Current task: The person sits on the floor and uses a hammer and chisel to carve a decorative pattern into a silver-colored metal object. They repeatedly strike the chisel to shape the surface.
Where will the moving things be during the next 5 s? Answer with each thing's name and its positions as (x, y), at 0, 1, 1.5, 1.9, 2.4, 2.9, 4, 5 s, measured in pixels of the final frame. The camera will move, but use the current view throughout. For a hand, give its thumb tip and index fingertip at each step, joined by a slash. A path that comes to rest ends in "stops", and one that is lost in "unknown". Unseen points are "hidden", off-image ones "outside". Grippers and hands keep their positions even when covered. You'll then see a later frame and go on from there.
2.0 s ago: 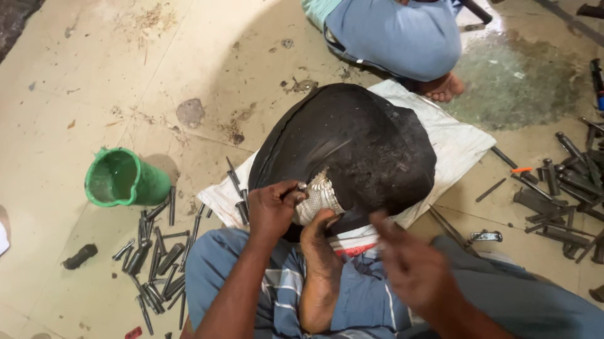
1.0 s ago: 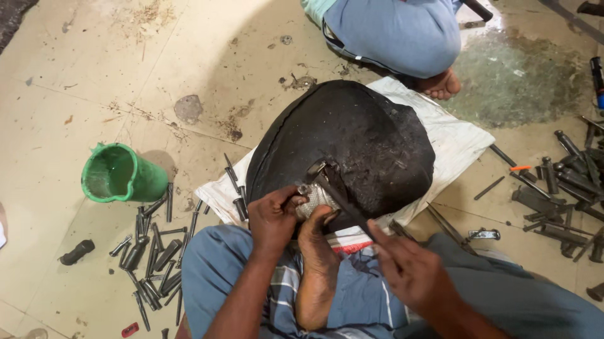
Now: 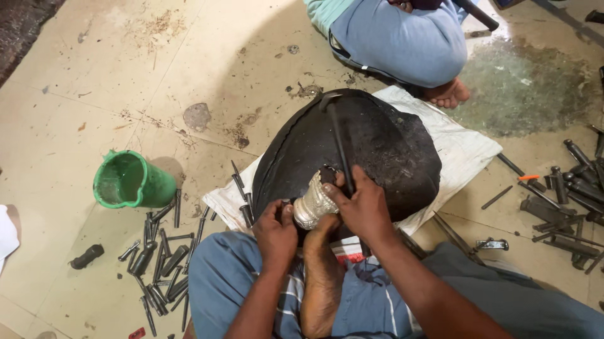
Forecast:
dark-handled hammer: (342, 146) (374, 123) (347, 191) (369, 168) (340, 207) (376, 196) (375, 175) (325, 150)
small steel chisel: (286, 203) (303, 181) (299, 186) (299, 189) (299, 194) (302, 198) (274, 216) (269, 191)
left hand: (287, 205)/(283, 201) (303, 185)/(300, 178) (300, 192)/(296, 185) (297, 192)/(297, 185) (298, 199)/(298, 190) (296, 202)/(297, 192) (276, 216)/(277, 209) (274, 192)/(272, 187)
right hand: (329, 191)/(342, 189) (378, 184)/(373, 153) (378, 217)/(368, 185) (380, 219)/(375, 186) (376, 236)/(373, 209) (382, 243)/(377, 214) (361, 218)/(368, 188) (327, 173)/(344, 169)

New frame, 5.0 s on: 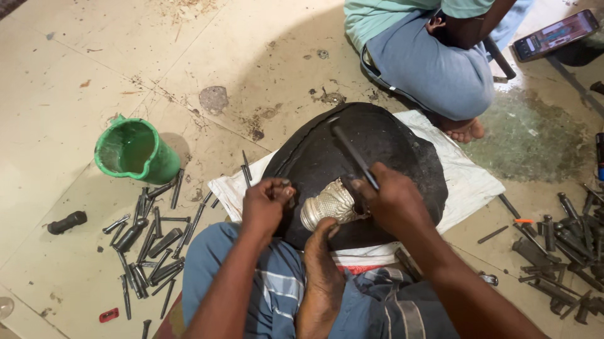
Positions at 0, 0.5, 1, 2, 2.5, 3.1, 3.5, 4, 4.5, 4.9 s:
dark-handled hammer: (358, 160) (377, 187) (373, 168) (374, 150) (385, 125) (382, 168) (414, 143) (360, 198) (413, 173) (389, 203)
small steel chisel: (287, 189) (321, 184) (322, 180) (316, 182) (313, 182) (313, 187) (313, 188) (314, 190) (315, 195) (317, 196)
left hand: (292, 191)/(290, 186) (321, 181)/(324, 176) (323, 183)/(322, 178) (315, 188)/(313, 182) (315, 189)/(311, 182) (312, 193)/(308, 185) (313, 195)/(308, 185) (311, 198)/(308, 189) stops
right hand: (356, 183)/(372, 182) (386, 208)/(385, 187) (387, 182)/(382, 166) (398, 160)/(391, 140) (407, 162)/(395, 140) (403, 198)/(396, 183) (411, 193)/(407, 166) (396, 222)/(393, 192) (406, 230)/(408, 199) (401, 242)/(402, 211)

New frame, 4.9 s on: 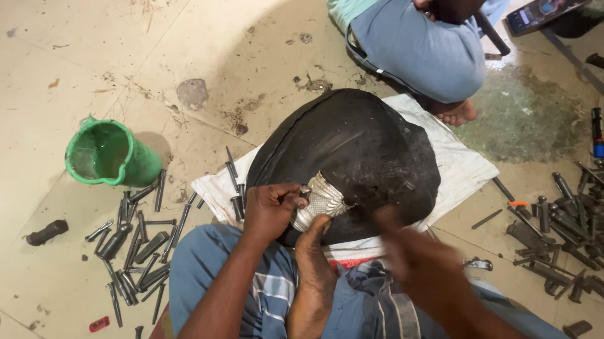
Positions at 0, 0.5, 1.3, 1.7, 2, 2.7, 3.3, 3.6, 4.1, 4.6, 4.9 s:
dark-handled hammer: (377, 198) (397, 188) (401, 187) (334, 169) (332, 172) (370, 172) (345, 197) (347, 196) (417, 131) (345, 205) (354, 202)
small steel chisel: (304, 191) (308, 195) (266, 200) (277, 205) (279, 193) (312, 176) (305, 180) (305, 183) (305, 186) stops
left hand: (300, 198)/(298, 188) (301, 198)/(300, 190) (270, 203)/(271, 196) (288, 207)/(287, 201) (284, 200)/(280, 197) (312, 185)/(310, 176) (310, 189)/(305, 183) (307, 190)/(303, 182) (305, 191)/(300, 183) (304, 197)/(299, 187) (301, 197)/(301, 187)
right hand: (391, 238)/(391, 206) (396, 243)/(399, 210) (376, 219)/(378, 203) (333, 196)/(338, 174) (337, 201)/(344, 178) (381, 199)/(381, 172) (388, 202)/(370, 184) (398, 205)/(387, 187) (415, 201)/(404, 167) (396, 242)/(385, 205) (395, 243)/(389, 214)

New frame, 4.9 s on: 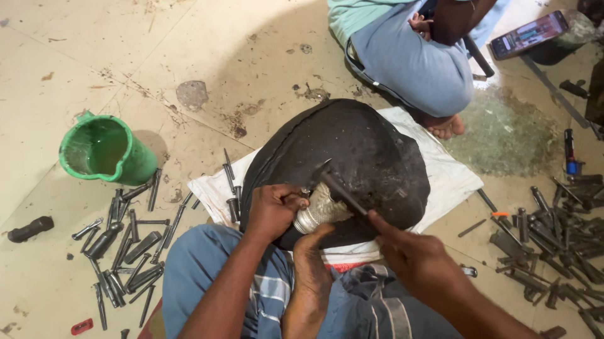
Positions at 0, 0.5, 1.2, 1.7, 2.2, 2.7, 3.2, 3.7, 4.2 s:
dark-handled hammer: (355, 204) (409, 181) (380, 221) (387, 216) (408, 195) (340, 163) (367, 187) (341, 198) (388, 139)
small steel chisel: (306, 192) (307, 197) (308, 201) (310, 205) (276, 206) (284, 196) (297, 181) (301, 186) (297, 191)
left hand: (303, 200)/(302, 190) (302, 200)/(303, 193) (308, 207)/(305, 198) (311, 210)/(308, 199) (283, 210)/(282, 204) (289, 203)/(290, 200) (299, 188)/(297, 181) (302, 193)/(300, 186) (297, 197)/(295, 187)
right hand: (394, 245)/(388, 217) (408, 248)/(403, 214) (396, 262)/(397, 229) (395, 270)/(397, 237) (378, 232)/(382, 215) (334, 202)/(349, 198) (370, 218)/(375, 197) (371, 213)/(365, 180) (380, 204)/(378, 171)

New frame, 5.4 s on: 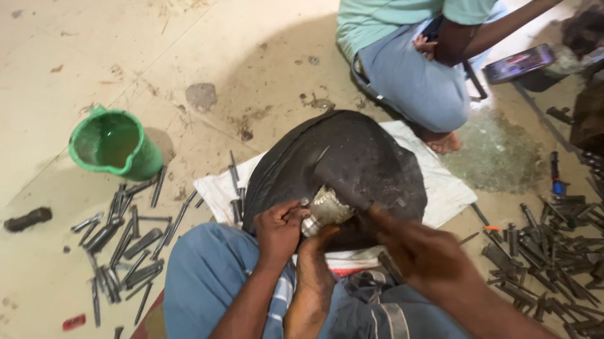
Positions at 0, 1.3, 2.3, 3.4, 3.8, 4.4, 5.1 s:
dark-handled hammer: (361, 202) (359, 182) (370, 182) (345, 211) (360, 213) (364, 220) (361, 184)
small steel chisel: (304, 203) (285, 218) (309, 183) (306, 198) (306, 203) (309, 208) (287, 215)
left hand: (301, 210)/(301, 202) (289, 219)/(288, 214) (308, 189)/(311, 184) (304, 202)/(302, 193) (305, 206)/(301, 197) (306, 209)/(304, 202) (292, 218)/(288, 214)
right hand: (385, 243)/(379, 210) (353, 211)/(355, 195) (382, 215)/(383, 195) (390, 254)/(379, 220) (395, 265)/(384, 220) (395, 273)/(385, 237) (351, 209)/(351, 183)

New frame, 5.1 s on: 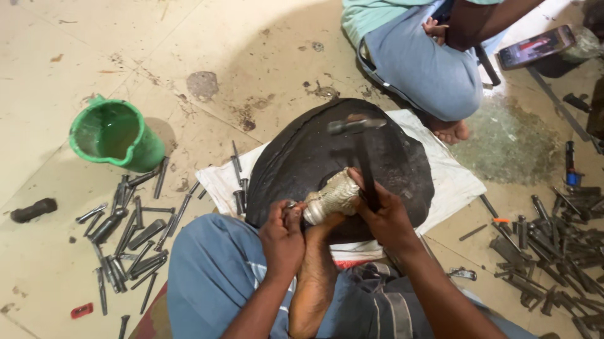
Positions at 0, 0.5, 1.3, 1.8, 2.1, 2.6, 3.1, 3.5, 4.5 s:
dark-handled hammer: (366, 174) (324, 148) (371, 172) (397, 154) (394, 181) (365, 210) (389, 216) (379, 217) (335, 166)
small steel chisel: (291, 205) (288, 190) (314, 176) (310, 182) (312, 185) (311, 189) (315, 193) (318, 197) (299, 193)
left hand: (295, 209)/(292, 205) (293, 193)/(293, 192) (315, 184)/(311, 175) (311, 189)/(309, 178) (311, 190)/(310, 181) (309, 192)/(307, 184) (311, 197)/(309, 188) (315, 201)/(312, 191) (301, 199)/(295, 192)
right hand: (356, 200)/(356, 173) (333, 175)/(341, 163) (399, 199)/(394, 171) (407, 214)/(407, 180) (404, 230)/(403, 196) (394, 262)/(388, 227) (409, 257)/(410, 228) (398, 269)/(397, 242) (340, 201)/(346, 177)

